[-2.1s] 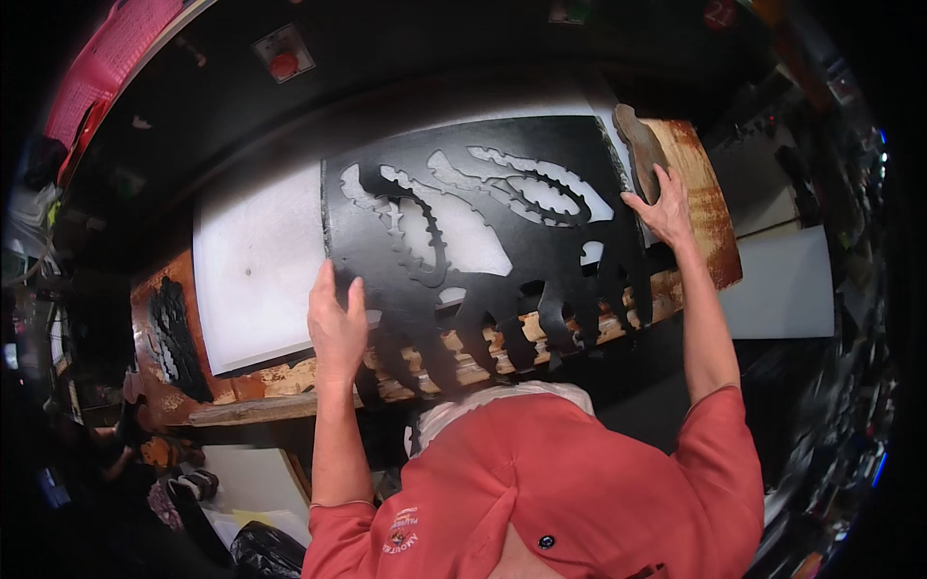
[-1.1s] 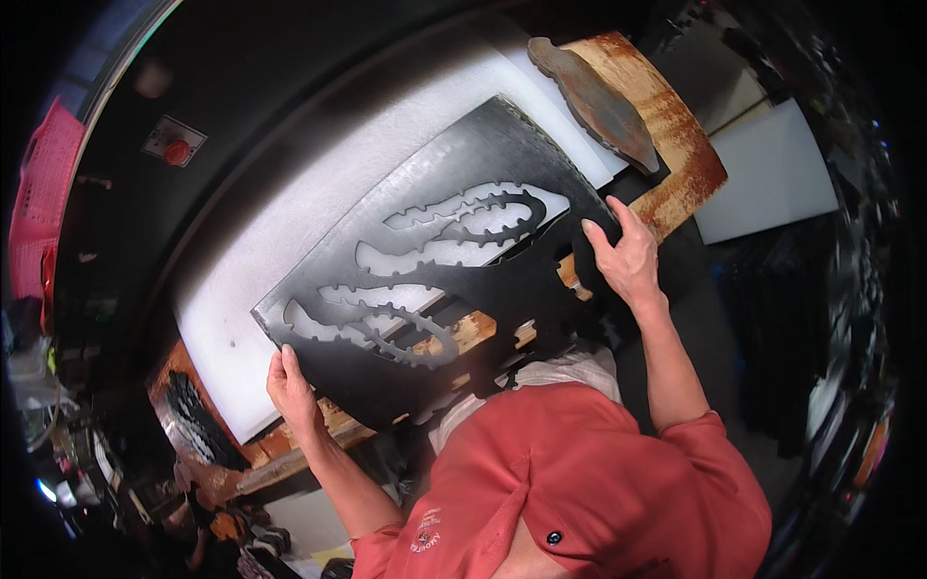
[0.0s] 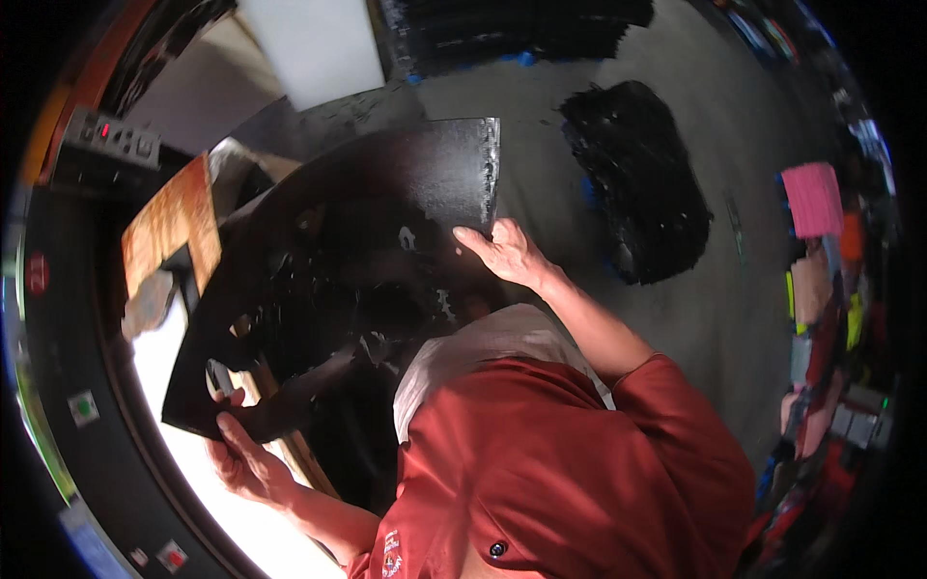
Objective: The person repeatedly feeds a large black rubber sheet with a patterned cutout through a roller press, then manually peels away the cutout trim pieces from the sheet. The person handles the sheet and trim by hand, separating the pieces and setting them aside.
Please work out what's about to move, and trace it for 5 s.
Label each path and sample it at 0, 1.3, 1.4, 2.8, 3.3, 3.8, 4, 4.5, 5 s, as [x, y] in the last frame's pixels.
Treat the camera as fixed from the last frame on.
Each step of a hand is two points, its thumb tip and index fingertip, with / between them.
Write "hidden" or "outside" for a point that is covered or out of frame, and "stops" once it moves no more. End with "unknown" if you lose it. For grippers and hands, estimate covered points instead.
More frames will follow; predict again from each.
black rubber sheet with cutout holes: [348, 275] [682, 193] [671, 185] [633, 178] stops
left hand: [217, 419]/[210, 397] [688, 77]/[690, 87] [680, 75]/[681, 85] outside outside outside outside outside outside
right hand: [458, 237]/[480, 254] [800, 126]/[801, 128] [786, 116]/[789, 119] [633, 28]/[631, 35] outside outside/[648, 2] outside/[646, 1] outside unknown

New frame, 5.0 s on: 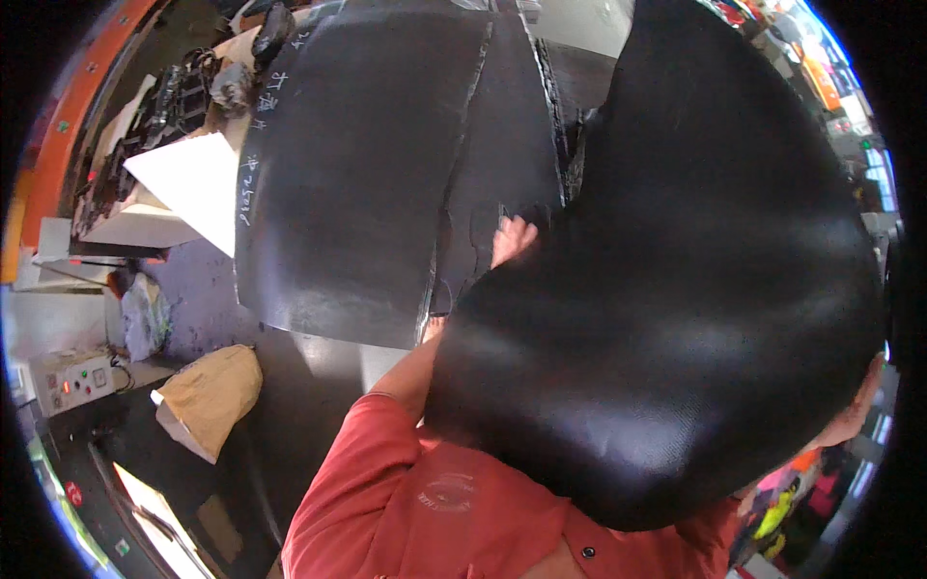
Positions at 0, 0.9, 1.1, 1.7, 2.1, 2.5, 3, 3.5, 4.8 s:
large solid black rubber sheet: [688, 297] [604, 388] [598, 424] [555, 465] [487, 493] [379, 418] [186, 523] [223, 527] [206, 535]
left hand: [528, 238]/[507, 209] [629, 324]/[631, 318] [683, 402]/[682, 395] [513, 535]/[518, 529] [390, 533]/[391, 521] [263, 529]/[265, 511] outside outside outside
right hand: [859, 392]/[878, 358] [652, 452]/[638, 450] [647, 454]/[632, 446] [706, 424]/[693, 419] [613, 432]/[611, 423] [384, 330]/[391, 330] [142, 478]/[129, 457] [208, 503]/[204, 496] [171, 521]/[167, 510]

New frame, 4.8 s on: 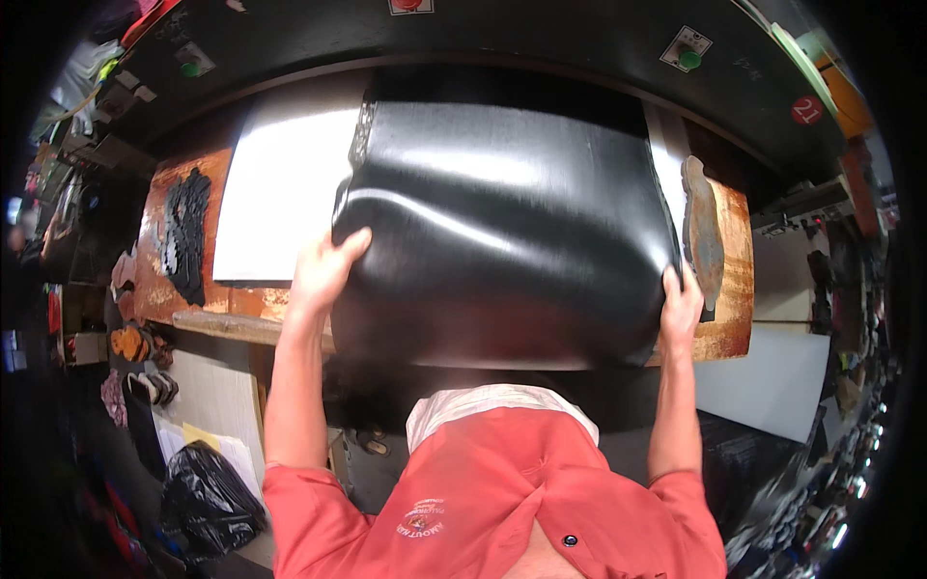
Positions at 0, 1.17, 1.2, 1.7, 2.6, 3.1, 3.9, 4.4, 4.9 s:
large solid black rubber sheet: [500, 224] [539, 214] [547, 212] [556, 203] [507, 209] [536, 194] [544, 191] [524, 186] [501, 187]
left hand: [364, 236]/[364, 222] [398, 120]/[382, 103] [398, 121]/[381, 104] [604, 283]/[619, 233] [414, 180]/[382, 162] [368, 165]/[346, 184] [363, 165]/[348, 181] [331, 163]/[318, 179] [316, 169]/[303, 180]
right hand: [668, 268]/[672, 259] [677, 208]/[685, 197] [681, 211]/[690, 193] [673, 286]/[703, 231] [703, 289]/[718, 261] [665, 250]/[683, 232] [669, 243]/[684, 222] [651, 246]/[665, 225] [629, 239]/[642, 215]

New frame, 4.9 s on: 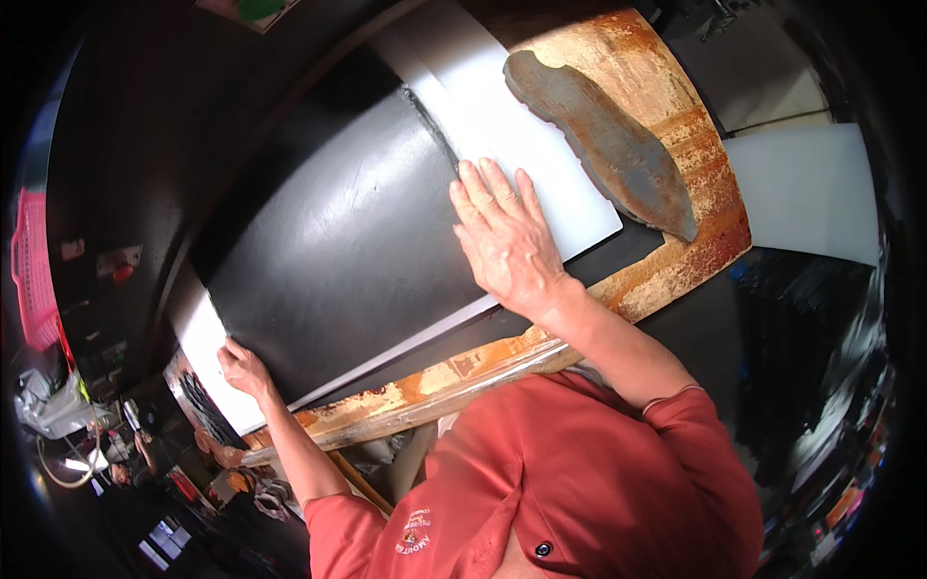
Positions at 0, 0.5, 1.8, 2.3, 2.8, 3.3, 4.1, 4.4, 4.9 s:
large solid black rubber sheet: [340, 239] [364, 239] stops
sole-shaped metal cutting die: [604, 145] [595, 121] [468, 208] [308, 307] [250, 308] [254, 302] [293, 349] hidden hidden
worn wooden sliding press tray with white cutting board: [442, 347] [442, 347] [442, 347] [442, 347] [442, 347] [442, 347] [372, 353] [365, 355] [338, 320]
left hand: [226, 339]/[229, 345] [381, 320]/[336, 282] [298, 347]/[265, 336] [273, 353]/[249, 338] [257, 358]/[241, 334] [258, 360]/[242, 338] [340, 391]/[344, 402] [331, 385]/[335, 393] [333, 350]/[337, 354]
right hand: [459, 232]/[456, 186] [614, 201]/[631, 116] [523, 290]/[494, 218] [351, 369]/[321, 304] [277, 347]/[254, 305] [280, 345]/[255, 298] [386, 228]/[410, 202] [506, 299]/[518, 292] [502, 266]/[506, 254]

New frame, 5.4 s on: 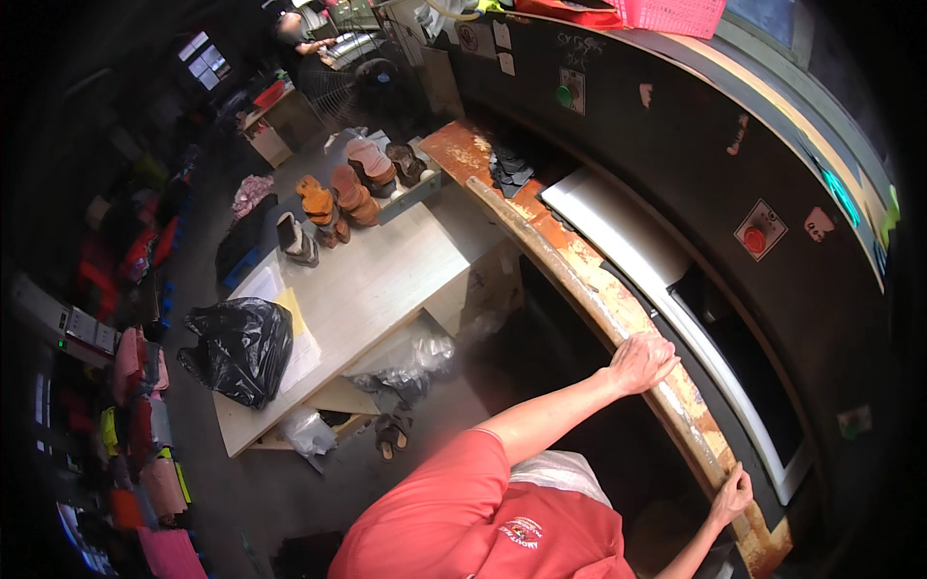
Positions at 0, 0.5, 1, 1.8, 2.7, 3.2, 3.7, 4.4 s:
sole-shaped metal cutting die: hidden [706, 305] [730, 298] [749, 332] [736, 357] hidden hidden [729, 364]
worn wooden sliding press tray with white cutting board: [630, 311] [590, 345] [604, 380] [604, 380] [637, 409] [648, 408] [653, 416] [645, 405]
left hand: [674, 357]/[660, 359] [650, 369]/[639, 378] [671, 322]/[681, 300] [691, 352]/[705, 317] [652, 410]/[651, 411] [654, 387]/[641, 389] [662, 384]/[640, 384] [652, 401]/[636, 403]
right hand: [740, 463]/[731, 472] [679, 334]/[724, 317] [720, 325]/[736, 308] [714, 373]/[745, 345] [728, 386]/[756, 372] [795, 472]/[792, 471] [728, 479]/[730, 478] [725, 487]/[722, 487]

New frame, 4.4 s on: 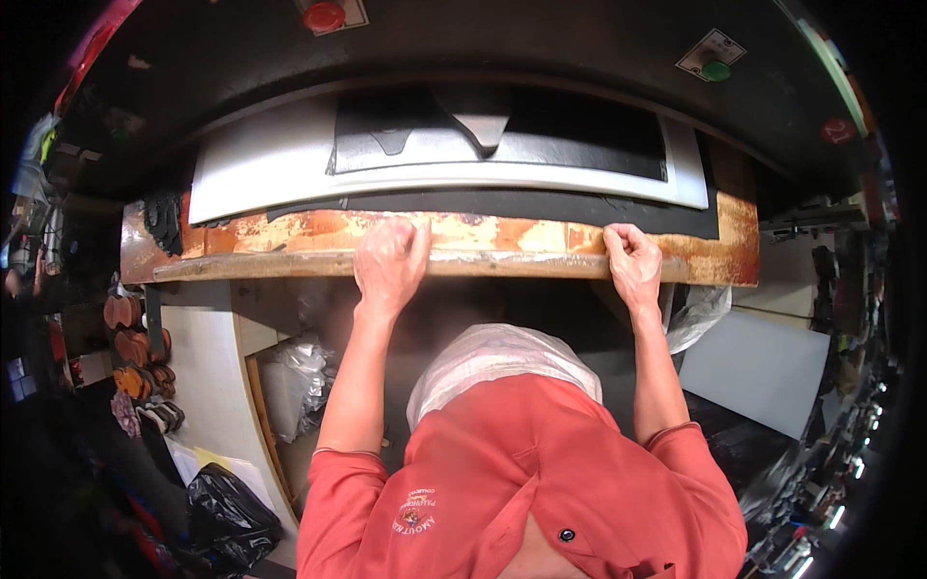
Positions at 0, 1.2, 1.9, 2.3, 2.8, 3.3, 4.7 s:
sole-shaped metal cutting die: [478, 119] [578, 50] [554, 71] [560, 97] hidden hidden [548, 72]
worn wooden sliding press tray with white cutting board: [442, 224] [439, 244] [439, 244] [454, 227] [473, 220] [492, 224] [451, 209]
left hand: [425, 226]/[408, 245] [459, 118]/[452, 82] [452, 114]/[451, 82] [467, 242]/[467, 236] [454, 215]/[442, 224] [454, 200]/[437, 208] [489, 138]/[497, 125]
right hand: [609, 229]/[606, 229] [586, 81]/[591, 57] [548, 129]/[564, 80] [548, 138]/[582, 101] [712, 102]/[708, 106] [651, 216]/[649, 224] [533, 128]/[566, 75]

